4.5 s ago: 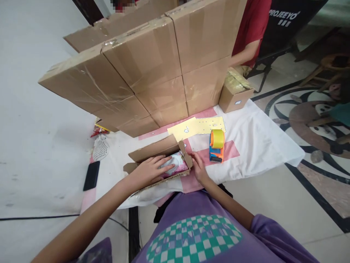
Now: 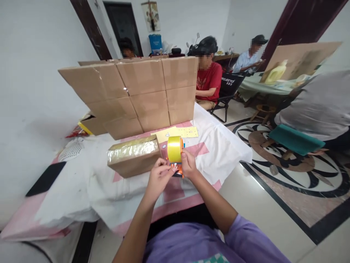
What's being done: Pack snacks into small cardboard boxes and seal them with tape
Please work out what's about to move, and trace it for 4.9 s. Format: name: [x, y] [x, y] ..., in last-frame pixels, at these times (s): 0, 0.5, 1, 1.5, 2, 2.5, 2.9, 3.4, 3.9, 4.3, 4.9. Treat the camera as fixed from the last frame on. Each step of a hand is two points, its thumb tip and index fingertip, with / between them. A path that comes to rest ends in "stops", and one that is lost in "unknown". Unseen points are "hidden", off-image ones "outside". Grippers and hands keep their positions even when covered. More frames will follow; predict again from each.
blue and orange tape dispenser with yellow roll: [176, 155] [185, 145] [209, 178] [194, 144] [197, 143] [198, 142] [202, 141] [197, 141] [194, 142] [193, 143] [196, 142]
left hand: [175, 168]/[175, 173] [176, 174]/[176, 180] [157, 178]/[158, 183] [125, 181]/[127, 185] [134, 182]/[136, 186] [133, 187]/[134, 191] [129, 192]/[131, 195] [135, 191]/[137, 194] [177, 151]/[175, 146] [164, 161]/[163, 157] [129, 168]/[126, 166]
right hand: [182, 154]/[178, 161] [197, 136]/[191, 141] [218, 166]/[210, 171] [197, 134]/[196, 134] [194, 136]/[199, 134] [194, 134]/[199, 130] [198, 133]/[201, 131] [193, 126]/[198, 133] [189, 131]/[193, 130] [185, 131]/[189, 126] [142, 142]/[142, 144]

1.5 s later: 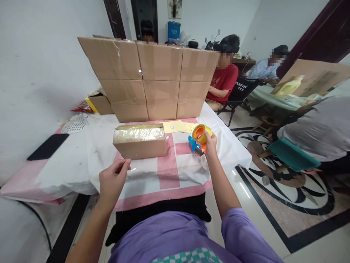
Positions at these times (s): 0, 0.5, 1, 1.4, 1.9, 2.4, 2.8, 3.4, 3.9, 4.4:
left hand: [129, 161]/[130, 165] [137, 164]/[137, 168] [135, 168]/[135, 173] [131, 173]/[131, 176] [137, 172]/[137, 176] [183, 142]/[182, 138] [169, 149]/[168, 146] [135, 149]/[131, 147] [118, 143]/[117, 136] [115, 142]/[110, 134]
right hand: [204, 130]/[203, 131] [199, 132]/[204, 131] [199, 130]/[205, 128] [204, 130]/[207, 129] [201, 123]/[204, 130] [197, 126]/[200, 126] [193, 125]/[197, 122] [154, 125]/[153, 128] [116, 128]/[118, 128] [119, 126]/[123, 128]

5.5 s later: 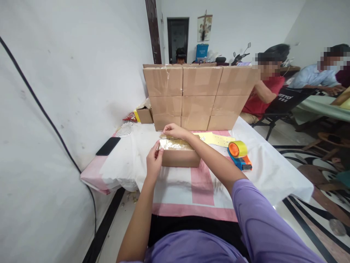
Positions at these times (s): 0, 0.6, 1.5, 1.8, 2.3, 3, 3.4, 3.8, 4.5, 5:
small cardboard box with yellowish taped flaps: [180, 151] [179, 151] [179, 151] [178, 152] [180, 152] [181, 151] [242, 139] [261, 119] [249, 122] [249, 122]
left hand: [162, 149]/[159, 141] [162, 150]/[163, 146] [161, 150]/[163, 147] [161, 149]/[163, 147] [161, 150]/[162, 147] [161, 150]/[149, 144] [181, 153]/[172, 146] [185, 153]/[180, 149] [150, 124]/[147, 126] [147, 106]/[144, 106]
right hand: [162, 133]/[165, 135] [166, 138]/[167, 139] [159, 139]/[165, 137] [161, 137]/[166, 139] [189, 137]/[195, 138] [200, 169]/[202, 137] [281, 152]/[291, 133] [260, 126]/[286, 122] [258, 151]/[263, 151] unknown

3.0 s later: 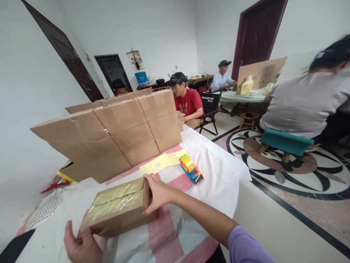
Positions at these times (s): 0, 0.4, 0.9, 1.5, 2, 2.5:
small cardboard box with yellowish taped flaps: [119, 207] [175, 160] [195, 126] [190, 130] stops
small cardboard box with torn corrugated flaps: [74, 172] [74, 172] [74, 172] [74, 172] [75, 170] [3, 180]
left hand: [88, 224]/[69, 224] [125, 205]/[116, 199] [133, 201]/[128, 196] [76, 186]/[74, 190] [72, 159]/[69, 161] outside
right hand: [146, 219]/[142, 174] [198, 167]/[203, 141] [194, 133]/[208, 123] [202, 155]/[208, 152] unknown

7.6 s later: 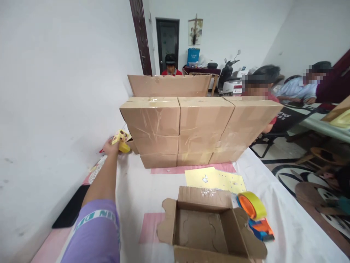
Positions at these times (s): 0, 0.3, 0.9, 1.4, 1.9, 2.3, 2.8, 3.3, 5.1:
small cardboard box with torn corrugated flaps: [207, 228] [208, 228] [213, 228] [210, 227] [214, 232] [214, 232] [214, 232] [214, 232] [229, 248]
yellow snack box: [122, 141] [81, 150] [208, 231] [200, 228] [195, 232] [204, 237] [202, 235] [203, 235] hidden
left hand: [123, 138]/[120, 139] [104, 163]/[106, 155] [188, 234]/[196, 223] [184, 236]/[188, 225] [186, 250]/[184, 224] [201, 246]/[198, 231] [195, 233]/[199, 227] [196, 229]/[198, 225] [191, 226]/[204, 211]

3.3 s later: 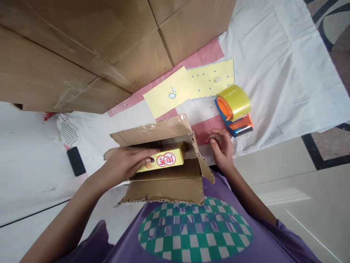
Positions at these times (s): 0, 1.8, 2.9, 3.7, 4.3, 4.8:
blue and orange tape dispenser with yellow roll: [235, 110] [235, 110] [234, 107] [234, 166] [267, 167] [255, 181]
small cardboard box with torn corrugated flaps: [161, 162] [165, 175] [158, 157] stops
left hand: [148, 160]/[157, 151] [141, 160]/[143, 147] [160, 177]/[157, 156] [224, 210]/[225, 187] [225, 211]/[219, 211] [159, 194]/[167, 183]
right hand: [212, 139]/[213, 133] [201, 179]/[194, 163] [231, 124]/[255, 96] [286, 216]/[226, 176] unknown

